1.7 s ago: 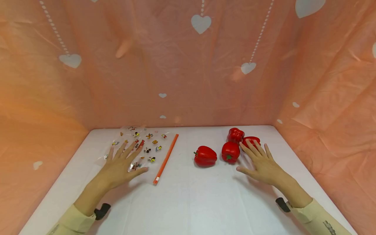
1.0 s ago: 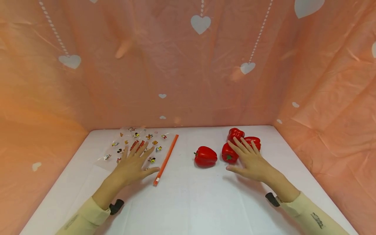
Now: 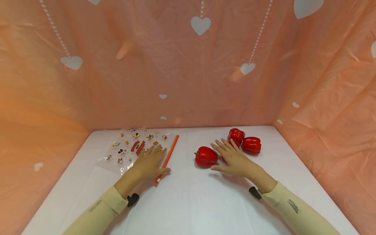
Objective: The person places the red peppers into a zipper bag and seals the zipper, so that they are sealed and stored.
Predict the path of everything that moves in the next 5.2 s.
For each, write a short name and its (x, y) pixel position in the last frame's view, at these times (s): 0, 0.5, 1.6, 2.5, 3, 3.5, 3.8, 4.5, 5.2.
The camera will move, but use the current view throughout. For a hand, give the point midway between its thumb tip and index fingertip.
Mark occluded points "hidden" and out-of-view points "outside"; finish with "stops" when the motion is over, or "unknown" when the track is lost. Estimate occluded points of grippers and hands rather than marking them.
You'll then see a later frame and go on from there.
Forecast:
red bell pepper: (206, 157) (206, 157) (201, 159) (185, 158) (179, 151) (179, 152) (179, 153) (176, 155) (172, 152)
left hand: (166, 159) (165, 160) (157, 159) (158, 160) (160, 160) (160, 157) (158, 153) (157, 148) (158, 149)
right hand: (210, 157) (208, 158) (205, 160) (190, 157) (183, 152) (183, 153) (183, 154) (181, 155) (176, 152)

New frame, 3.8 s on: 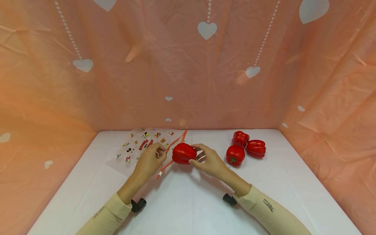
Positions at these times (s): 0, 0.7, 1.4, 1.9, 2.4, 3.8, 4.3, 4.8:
red bell pepper: (184, 153) (181, 155) (176, 153) (173, 153) stops
right hand: (188, 155) (186, 156) (181, 153) (177, 152) (174, 151) (199, 150) (215, 150) (231, 152)

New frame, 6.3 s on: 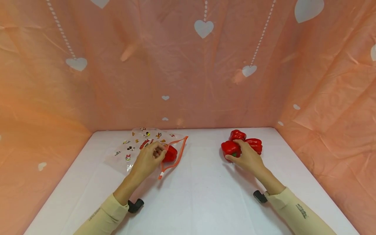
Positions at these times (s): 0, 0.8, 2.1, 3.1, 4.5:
red bell pepper: (169, 154) (169, 154) (169, 154) (169, 154) (143, 147)
red bell pepper: (231, 150) (226, 147) (196, 154) (183, 158) (172, 153)
right hand: (229, 150) (226, 147) (199, 155) (187, 158) (174, 153)

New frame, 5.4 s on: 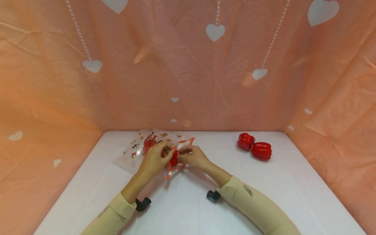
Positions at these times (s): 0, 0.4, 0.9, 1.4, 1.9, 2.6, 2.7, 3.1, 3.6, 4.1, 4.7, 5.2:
red bell pepper: (246, 142) (246, 142) (246, 142) (246, 142) (246, 142) (246, 142) (246, 142) (246, 142) (246, 141) (244, 141) (229, 142) (217, 145)
right hand: (176, 155) (181, 155) (197, 151) (211, 144) (225, 142) (239, 138) (240, 138) (242, 138) (244, 140) (242, 139) (228, 140) (219, 143)

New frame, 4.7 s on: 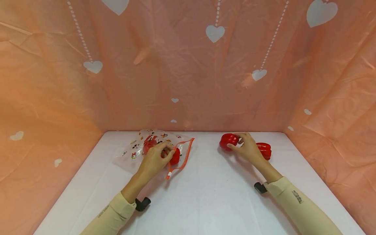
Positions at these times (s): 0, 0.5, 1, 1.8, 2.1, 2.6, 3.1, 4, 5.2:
red bell pepper: (151, 146) (151, 146) (151, 146) (151, 146) (151, 146) (151, 146) (151, 146) (151, 146) (139, 153)
red bell pepper: (229, 142) (217, 145) (207, 150) (195, 151) (190, 151) (183, 156) (185, 150) (181, 146) (172, 140)
right hand: (228, 140) (219, 144) (211, 149) (200, 153) (195, 154) (189, 158) (190, 154) (185, 150) (177, 146)

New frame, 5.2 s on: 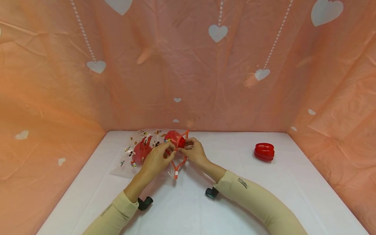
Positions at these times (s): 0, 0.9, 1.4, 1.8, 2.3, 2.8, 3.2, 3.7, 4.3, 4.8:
red bell pepper: (175, 140) (169, 140) (165, 143) (165, 143) (174, 150) stops
right hand: (179, 146) (175, 149) (178, 152) (187, 153) (200, 155) (216, 155) (232, 149) (248, 147) (261, 146) (266, 151)

